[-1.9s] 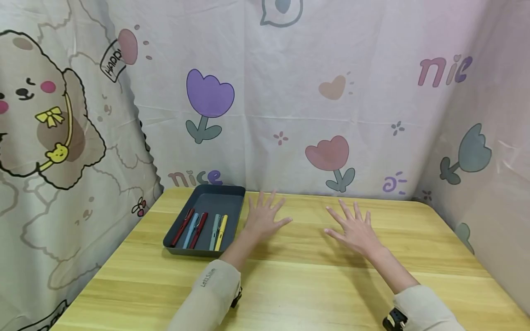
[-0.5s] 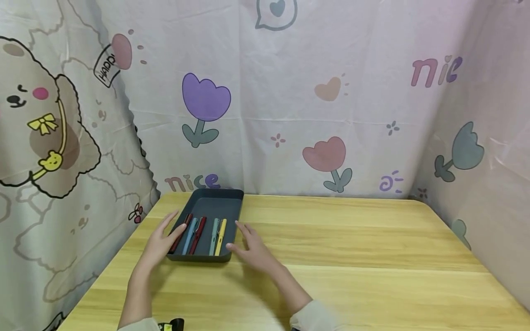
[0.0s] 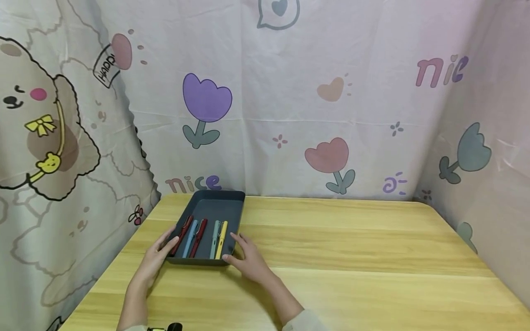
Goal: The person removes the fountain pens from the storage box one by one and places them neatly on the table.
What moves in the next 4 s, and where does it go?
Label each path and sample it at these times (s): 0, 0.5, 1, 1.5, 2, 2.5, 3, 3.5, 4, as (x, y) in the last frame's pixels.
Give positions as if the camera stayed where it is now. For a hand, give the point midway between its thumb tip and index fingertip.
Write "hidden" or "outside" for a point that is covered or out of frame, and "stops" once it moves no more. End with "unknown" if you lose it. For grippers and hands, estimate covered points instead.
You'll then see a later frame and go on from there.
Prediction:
dark gray storage box: (208, 227) (207, 227) (213, 228) (222, 231) (227, 231) (235, 233) (242, 234) (249, 235) (254, 236)
left hand: (166, 234) (170, 240) (176, 242) unknown
right hand: (221, 246) (221, 247) (229, 248) (239, 251) (246, 252) (255, 255) (263, 257) (270, 259) (277, 260)

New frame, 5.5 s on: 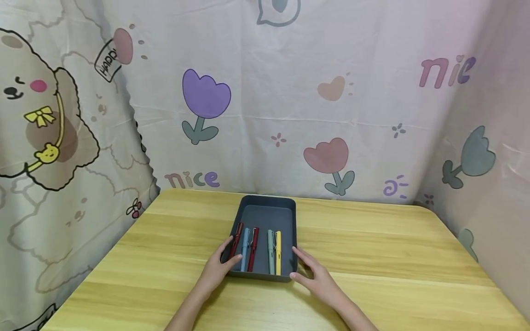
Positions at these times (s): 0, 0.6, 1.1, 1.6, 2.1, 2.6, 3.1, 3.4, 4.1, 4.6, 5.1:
yellow fountain pen: (278, 253) (278, 253) (278, 253) (263, 253) (255, 253) (256, 252) (258, 252) (258, 252) (258, 249) (258, 247) (271, 239)
right hand: (287, 263) (287, 262) (276, 244) (263, 243) (259, 251) (257, 252) (258, 250) (258, 250) (258, 251) (258, 248) (272, 239)

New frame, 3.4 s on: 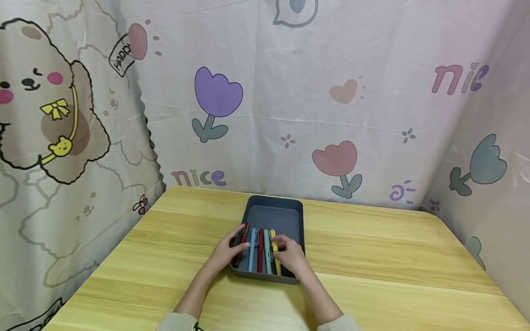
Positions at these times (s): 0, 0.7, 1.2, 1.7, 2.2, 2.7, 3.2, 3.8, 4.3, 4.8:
yellow fountain pen: (276, 252) (275, 249) (276, 247) (290, 240) (311, 240) (318, 246) (315, 248) stops
right hand: (267, 250) (267, 252) (267, 249) (282, 240) (304, 239) (312, 245) (310, 248) stops

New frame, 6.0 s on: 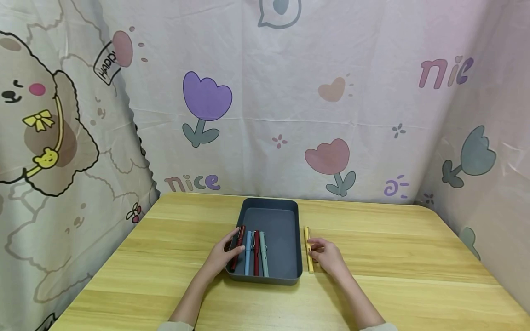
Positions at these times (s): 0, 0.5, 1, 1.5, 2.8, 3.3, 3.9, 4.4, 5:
right hand: (304, 251) (305, 251) (306, 251) (307, 249) (260, 254) (255, 260) (253, 261) (254, 261) (256, 259)

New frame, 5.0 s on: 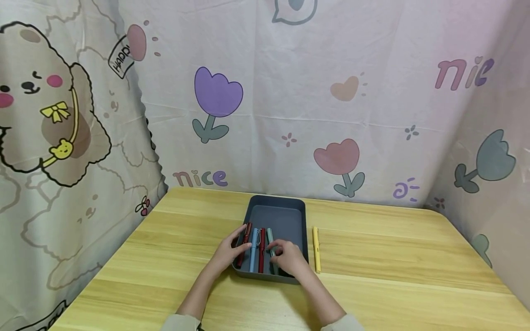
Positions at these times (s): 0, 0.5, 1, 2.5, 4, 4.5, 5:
gray-green fountain pen: (272, 251) (274, 249) (280, 245) (320, 243) (330, 249) stops
right hand: (263, 257) (266, 253) (273, 247) (315, 246) (326, 252) stops

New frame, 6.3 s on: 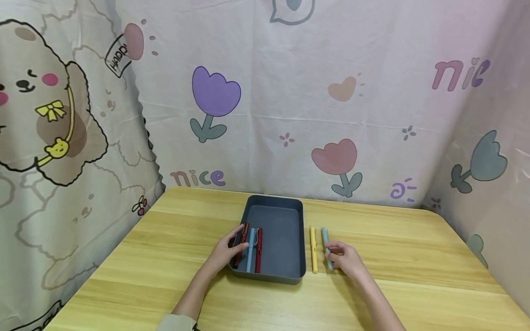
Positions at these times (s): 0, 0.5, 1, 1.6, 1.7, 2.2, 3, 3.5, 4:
right hand: (322, 253) (324, 254) (324, 255) (323, 256) (323, 256) (323, 256) (324, 252) (315, 250) (290, 246)

